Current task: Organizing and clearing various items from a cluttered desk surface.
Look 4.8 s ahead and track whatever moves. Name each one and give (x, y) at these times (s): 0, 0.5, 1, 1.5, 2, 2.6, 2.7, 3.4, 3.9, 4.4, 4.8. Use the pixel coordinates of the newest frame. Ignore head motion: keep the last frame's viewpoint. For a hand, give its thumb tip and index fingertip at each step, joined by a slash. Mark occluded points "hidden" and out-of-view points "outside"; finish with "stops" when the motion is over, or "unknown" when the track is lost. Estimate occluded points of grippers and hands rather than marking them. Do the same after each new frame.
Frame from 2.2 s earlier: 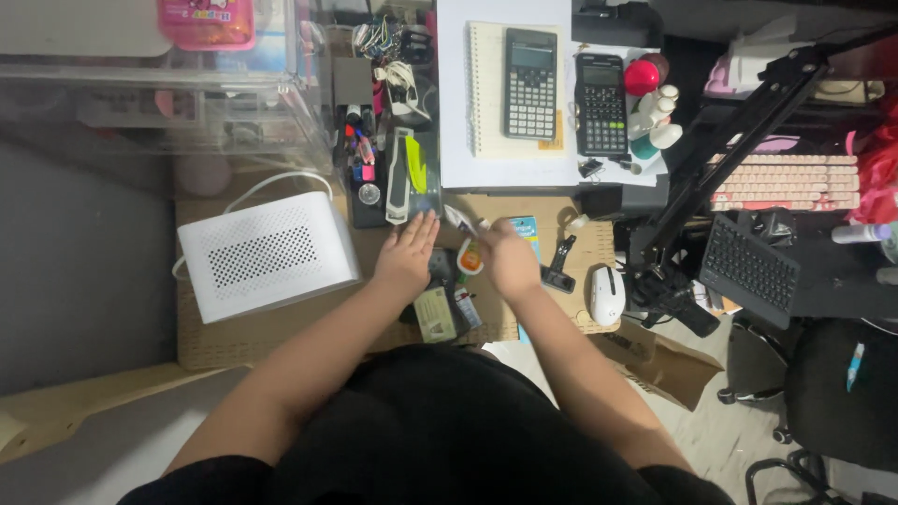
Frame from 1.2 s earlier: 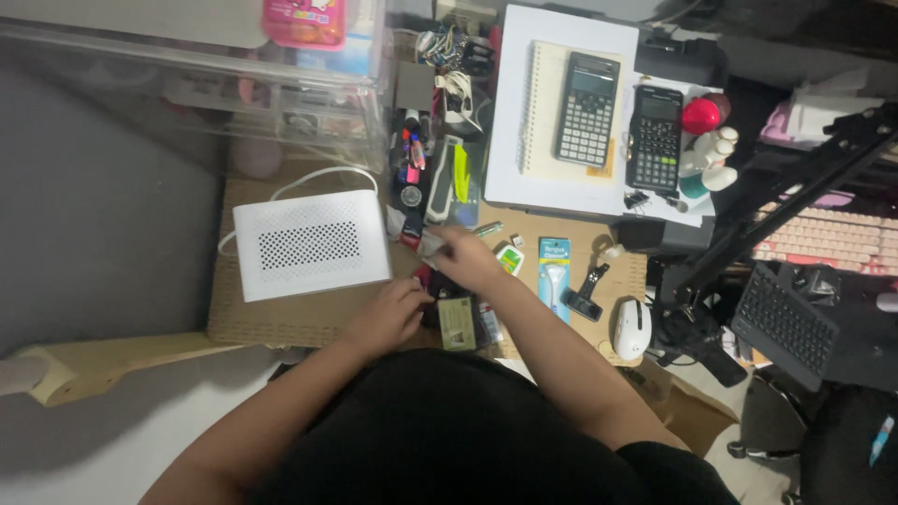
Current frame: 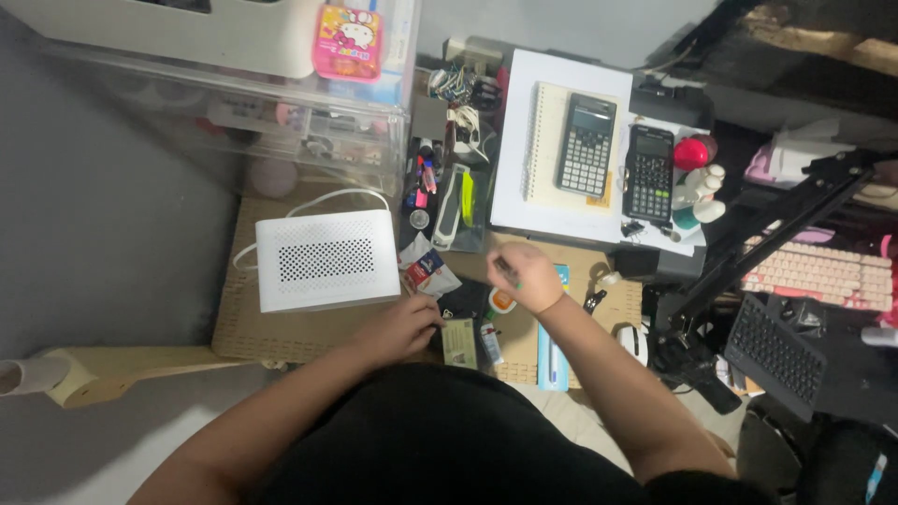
white boxy appliance with vent holes: (327, 260) (327, 260) (342, 258) (308, 269) (250, 273) (233, 266) stops
white, red and blue sachet: (427, 268) (427, 268) (427, 268) (427, 268) (427, 268) (395, 253) (375, 234) (376, 273) (326, 277) (314, 286) (314, 286)
pale yellow card: (459, 342) (459, 342) (459, 342) (459, 342) (459, 342) (459, 342) (459, 342) (459, 342) (459, 342) (469, 325) (490, 301)
metal nail clipper: (504, 268) (436, 199) hidden hidden hidden hidden hidden hidden hidden hidden hidden
left hand: (431, 334)/(438, 324) (427, 346)/(437, 338) (324, 320)/(303, 199) (313, 330)/(245, 253) (282, 312)/(166, 288) (340, 315)/(262, 277) (360, 324)/(312, 286) (371, 354)/(366, 336) (358, 328)/(355, 309) (441, 305)/(418, 286) (429, 293)/(420, 287)
right hand: (491, 262)/(494, 252) (435, 195)/(436, 178) (421, 195)/(430, 188) (426, 177)/(451, 173) (473, 259)/(491, 254) (425, 247)/(426, 242) (405, 232)/(405, 225) (396, 248)/(394, 243) (438, 271)/(428, 250) (466, 348)/(497, 316) (477, 318)/(494, 308)

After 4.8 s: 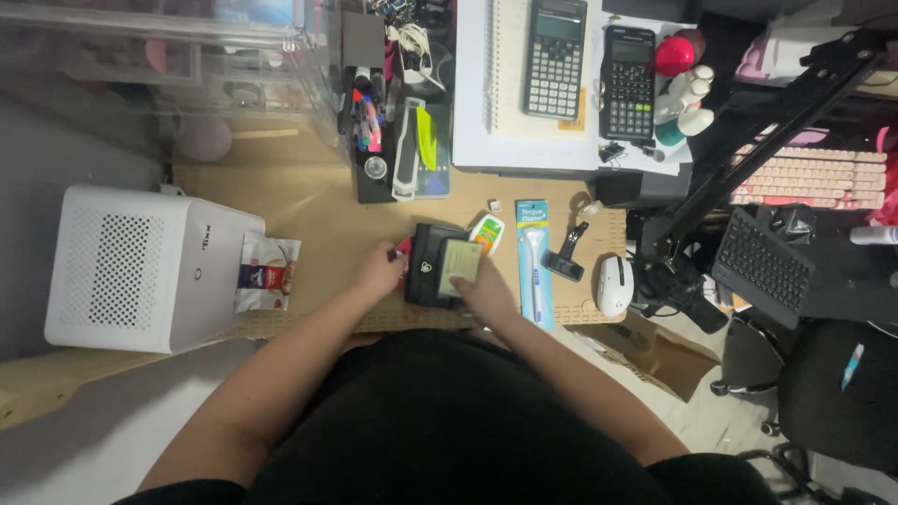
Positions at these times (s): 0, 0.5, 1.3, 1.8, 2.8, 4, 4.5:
black wallet: (436, 265) (381, 266) (322, 262) (316, 262) (335, 265) stops
pale yellow card: (459, 267) (392, 269) (333, 264) (334, 271) (335, 262) (331, 273) (331, 273)
small white printed packet: (477, 297) (477, 297) (465, 283) (379, 244) (338, 222) (336, 215) (336, 215)
white bottle with green and orange label: (485, 236) (485, 236) (485, 236) (485, 236) (485, 236) (491, 233) (358, 249)
blue tongue cleaner pack: (535, 262) (535, 262) (535, 262) (535, 262) (535, 262) (549, 263) (398, 216)
left hand: (406, 255)/(396, 250) (379, 271)/(366, 261) (351, 281)/(337, 249) (358, 296)/(354, 264) (365, 312)/(368, 281) (479, 235)/(473, 224) (354, 253)/(359, 248)
right hand: (454, 280)/(472, 266) (405, 282)/(410, 259) (470, 294)/(483, 283) (394, 244)/(397, 241) (359, 208)/(361, 204) (530, 305)/(545, 299) (453, 248)/(459, 224)

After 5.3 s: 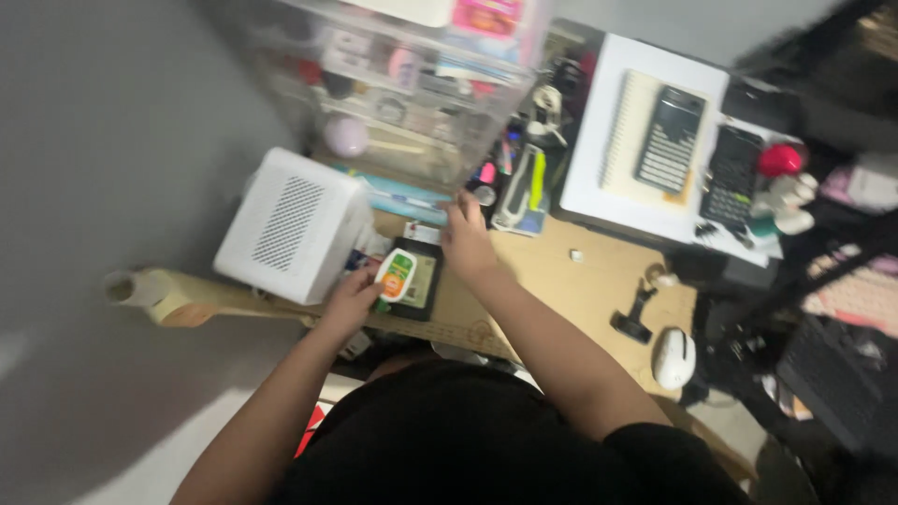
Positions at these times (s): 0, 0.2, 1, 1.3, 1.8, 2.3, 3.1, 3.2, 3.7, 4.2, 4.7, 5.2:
white bottle with green and orange label: (394, 275) (410, 262) (406, 236) (399, 214) (398, 199) (399, 198) (423, 200) stops
black clamp mount: (633, 318) (633, 318) (530, 314) (468, 271) (478, 270) stops
tiny white cube: (575, 255) (575, 255) (575, 255) (575, 255) (573, 251) (494, 266) (458, 269) stops
small clear tape roll: (665, 281) (665, 281) (665, 281) (665, 281) (665, 281) (665, 281) (665, 281) (654, 279) (510, 277) (444, 236) stops
gold coin: hidden hidden hidden hidden hidden hidden hidden hidden hidden (634, 378) (632, 392) (711, 336)
left hand: (383, 283)/(390, 273) (392, 268)/(397, 255) (389, 237)/(391, 219) (388, 221)/(388, 210) (384, 210)/(386, 190) (392, 212)/(390, 190) (433, 241)/(435, 226) (449, 246)/(451, 231) (488, 280)/(492, 266) (440, 230)/(445, 219) (434, 216)/(433, 206) (425, 214)/(420, 209)
right hand: (449, 237)/(445, 201) (511, 286)/(507, 259) (524, 338)/(526, 312) (463, 297)/(461, 269) (545, 267)/(551, 253) (486, 277)/(487, 263) (632, 273)/(659, 287) (636, 273)/(656, 288) (507, 288)/(511, 273) (614, 382)/(621, 395) (613, 388)/(612, 399) (679, 336)/(674, 339)

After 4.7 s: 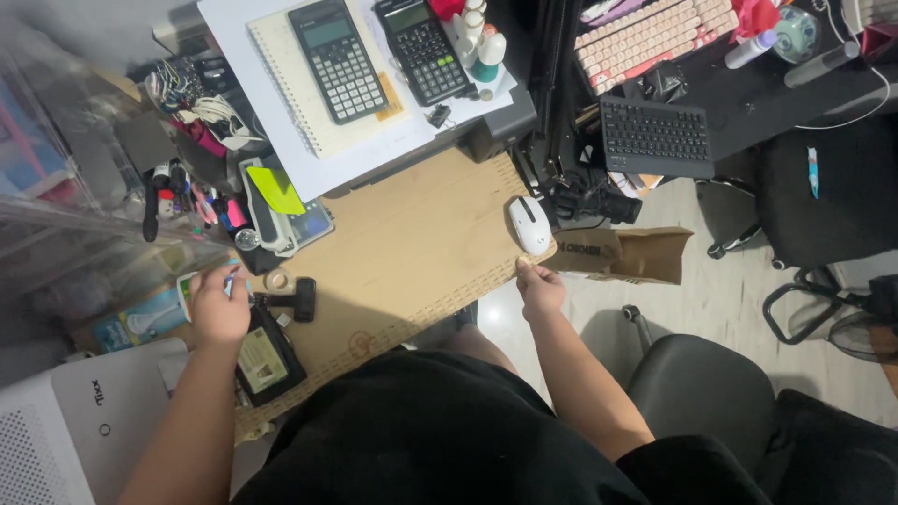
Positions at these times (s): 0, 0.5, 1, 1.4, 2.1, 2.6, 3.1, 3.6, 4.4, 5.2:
gold coin: (522, 262) (510, 184) (471, 86) stops
slim black keyboard: (657, 137) (657, 137) (657, 137) (657, 137) (609, 143) (590, 144) (588, 154) (391, 252) (371, 257) (359, 261)
left hand: (242, 274)/(234, 266) (227, 283)/(221, 281) (213, 306)/(208, 304) (297, 278)/(297, 286) (372, 267)/(376, 292) (445, 259)/(454, 274) (481, 254)/(483, 243) (346, 299)/(335, 297) (326, 301)/(307, 291) (591, 171)/(566, 140)
right hand: (523, 262)/(530, 269) (516, 188)/(517, 192) (505, 87)/(510, 94) (579, 258)/(569, 263) (668, 159)/(661, 173) (657, 166)/(647, 167) (676, 174)/(673, 175) (462, 244)/(461, 241) (442, 258)/(453, 254) (609, 172)/(620, 148)

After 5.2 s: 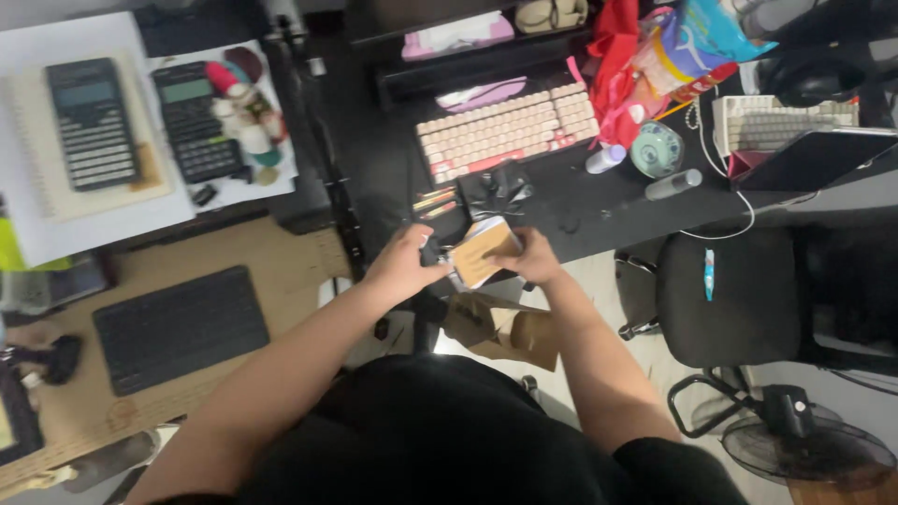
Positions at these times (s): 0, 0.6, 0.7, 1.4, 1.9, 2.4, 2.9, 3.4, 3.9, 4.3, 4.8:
ring-bound flashcards with brown cover: (484, 252) (490, 260) (493, 261) (527, 236) (503, 242) (497, 254) (488, 257) (518, 227) (295, 291) (293, 284) (291, 275)
left hand: (446, 268)/(428, 230) (453, 285)/(444, 264) (454, 282)/(445, 264) (480, 249)/(465, 222) (469, 258)/(471, 229) (474, 273)/(488, 248) (471, 270)/(484, 242) (292, 275)/(282, 258) (280, 357)/(285, 317) (278, 342)/(273, 306) (291, 307)/(290, 284)
right hand: (492, 259)/(514, 231) (497, 267)/(504, 251) (499, 264)/(505, 249) (527, 249)/(527, 232) (494, 270)/(523, 224) (497, 280)/(509, 231) (498, 266)/(492, 237) (512, 253)/(522, 231) (304, 302)/(326, 287) (294, 292)/(317, 282) (308, 298)/(341, 260)

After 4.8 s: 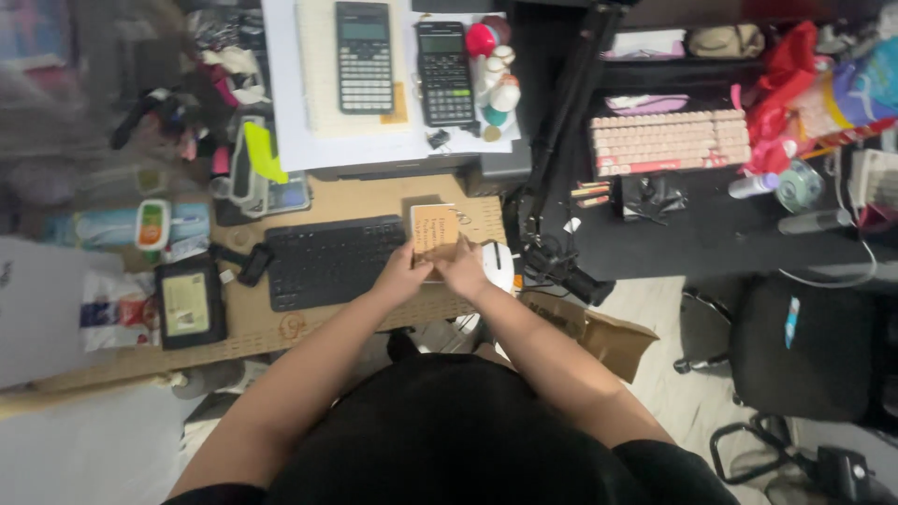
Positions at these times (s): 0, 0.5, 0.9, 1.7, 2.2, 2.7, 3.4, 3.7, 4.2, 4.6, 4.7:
black plastic bag: (652, 196) (652, 196) (652, 196) (620, 175) (597, 228) (339, 271) (251, 310) (241, 328) (230, 334) stops
bunch of wooden-handled brushes: (591, 194) (591, 194) (591, 194) (591, 194) (591, 194) (591, 194) (620, 188) (618, 194) (617, 211) (670, 181) (658, 195)
left hand: (430, 263)/(430, 242) (419, 245)/(416, 234) (392, 236)/(390, 230) (490, 217)/(484, 212) (583, 227)/(569, 203) (350, 273)/(337, 276) (225, 322)/(211, 360) (204, 362)/(200, 381) (221, 399)/(228, 426) (230, 392)/(227, 421) (229, 386)/(225, 413)
right hand: (434, 260)/(466, 233) (431, 249)/(451, 234) (546, 214)/(537, 199) (639, 196)/(640, 176) (617, 224)/(589, 198) (605, 201)/(598, 191) (611, 213)/(606, 185) (608, 213)/(607, 184) (604, 208)/(603, 201) (659, 170)/(655, 172) (649, 186)/(646, 188)

